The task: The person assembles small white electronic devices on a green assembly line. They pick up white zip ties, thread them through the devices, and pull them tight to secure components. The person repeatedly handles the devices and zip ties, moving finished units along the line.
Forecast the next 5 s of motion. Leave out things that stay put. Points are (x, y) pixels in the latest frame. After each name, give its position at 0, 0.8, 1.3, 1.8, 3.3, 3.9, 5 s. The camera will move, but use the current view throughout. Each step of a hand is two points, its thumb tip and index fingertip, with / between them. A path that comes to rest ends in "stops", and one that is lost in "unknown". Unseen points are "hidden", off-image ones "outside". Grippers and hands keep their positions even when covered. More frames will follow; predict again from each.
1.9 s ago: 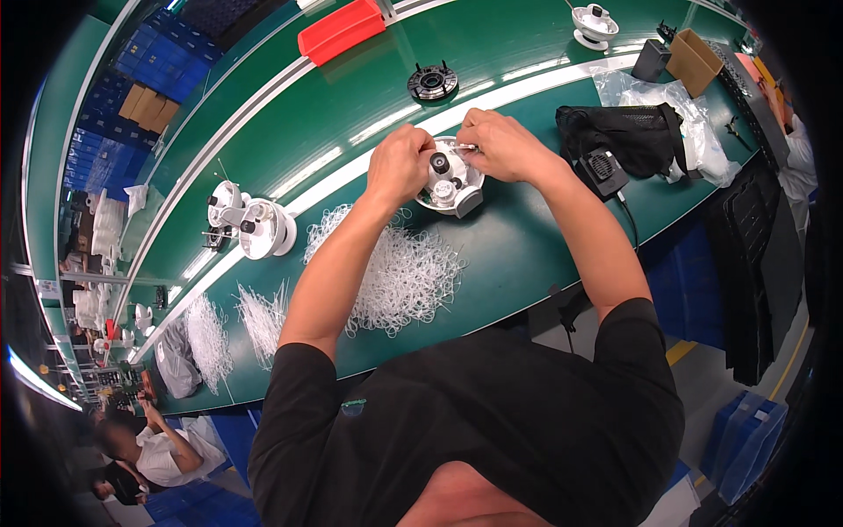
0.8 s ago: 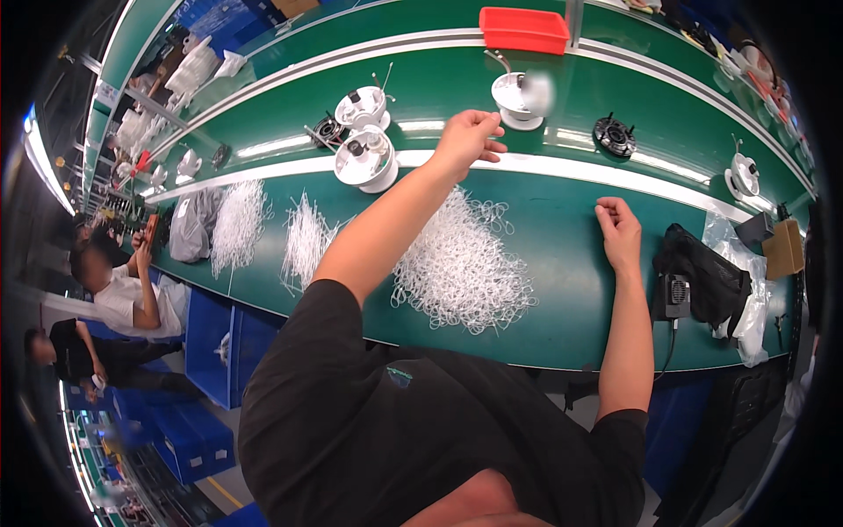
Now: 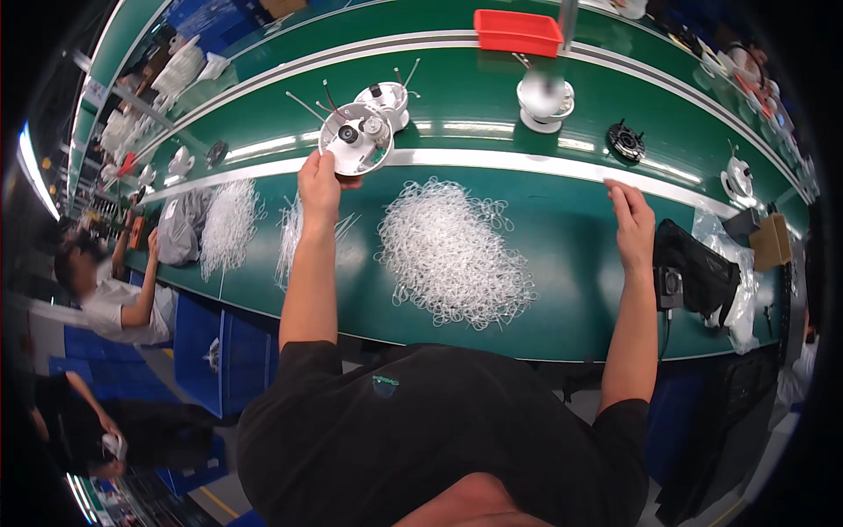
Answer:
white round electronic device: (356, 138) (578, 254) (585, 245) (588, 245) (609, 246) (622, 248) (632, 182)
white round electronic device: (385, 103) (385, 103) (385, 103) (385, 103) (385, 103) (385, 103) (544, 112)
left hand: (332, 152)/(348, 151) (557, 219)/(552, 232) (526, 189)/(519, 189) (501, 221)/(503, 216) (569, 192)/(564, 194) (568, 219)/(562, 214) (522, 106)/(524, 117)
right hand: (612, 191)/(607, 182) (597, 198)/(584, 197) (601, 205)/(589, 187) (594, 198)/(584, 192) (583, 195)/(576, 191) (594, 212)/(590, 211) (624, 179)/(621, 187)

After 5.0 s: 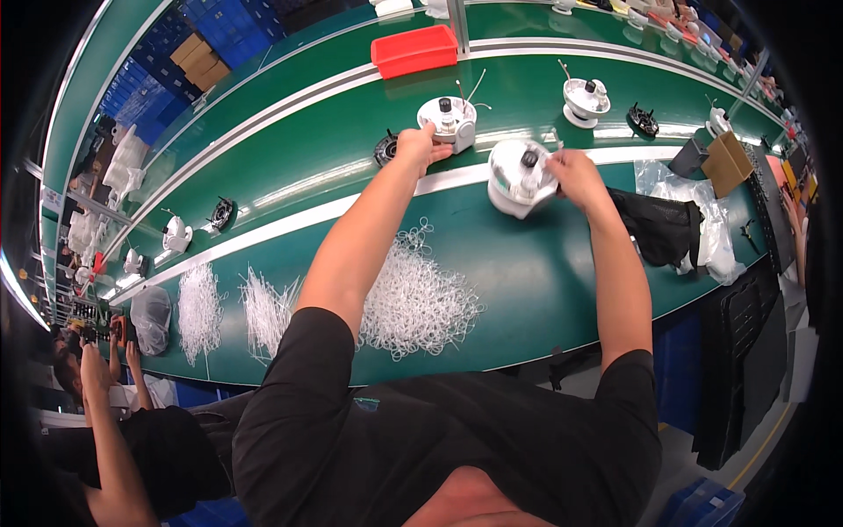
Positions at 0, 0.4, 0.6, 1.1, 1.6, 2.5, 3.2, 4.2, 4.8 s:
white round electronic device: (522, 177) (545, 119) (560, 124) stops
white round electronic device: (447, 124) (456, 142) (450, 157) (502, 227) (503, 233) (503, 234) (495, 233) (502, 232) (507, 230)
left hand: (431, 123)/(438, 132) (440, 156)/(448, 152) (433, 172)/(440, 167) (480, 228)/(483, 224) (482, 232)/(484, 234) (486, 237)/(485, 236) (450, 210)/(442, 215) (429, 214)/(431, 205) (479, 172)/(477, 165)
right hand: (547, 161)/(548, 169) (559, 114)/(560, 129) (548, 135)/(547, 141) (516, 183)/(512, 176) (533, 199)/(534, 190) (528, 182)/(527, 182) (539, 200)/(526, 191) (524, 195)/(513, 190) (508, 192)/(502, 191)

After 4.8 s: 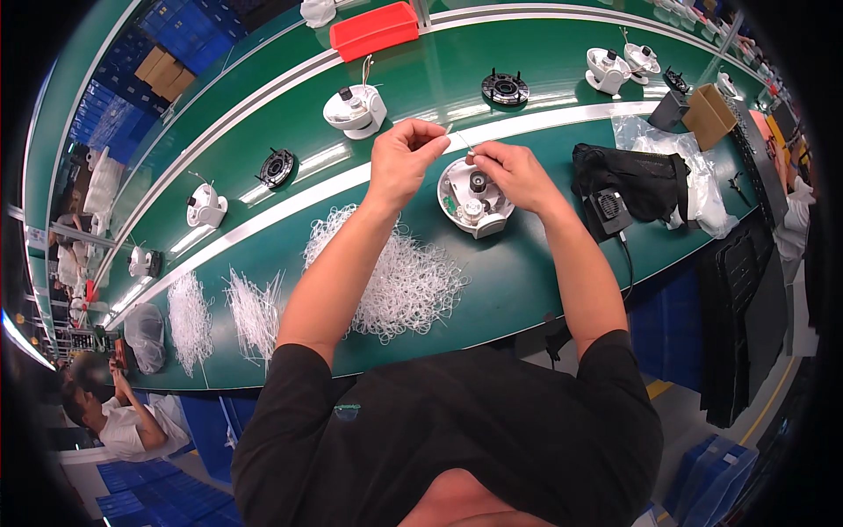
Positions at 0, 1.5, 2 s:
left hand: (445, 141)/(443, 134) (464, 176)/(461, 175) (427, 144)/(420, 143)
right hand: (478, 158)/(472, 159) (484, 181)/(485, 171) (508, 160)/(510, 155)

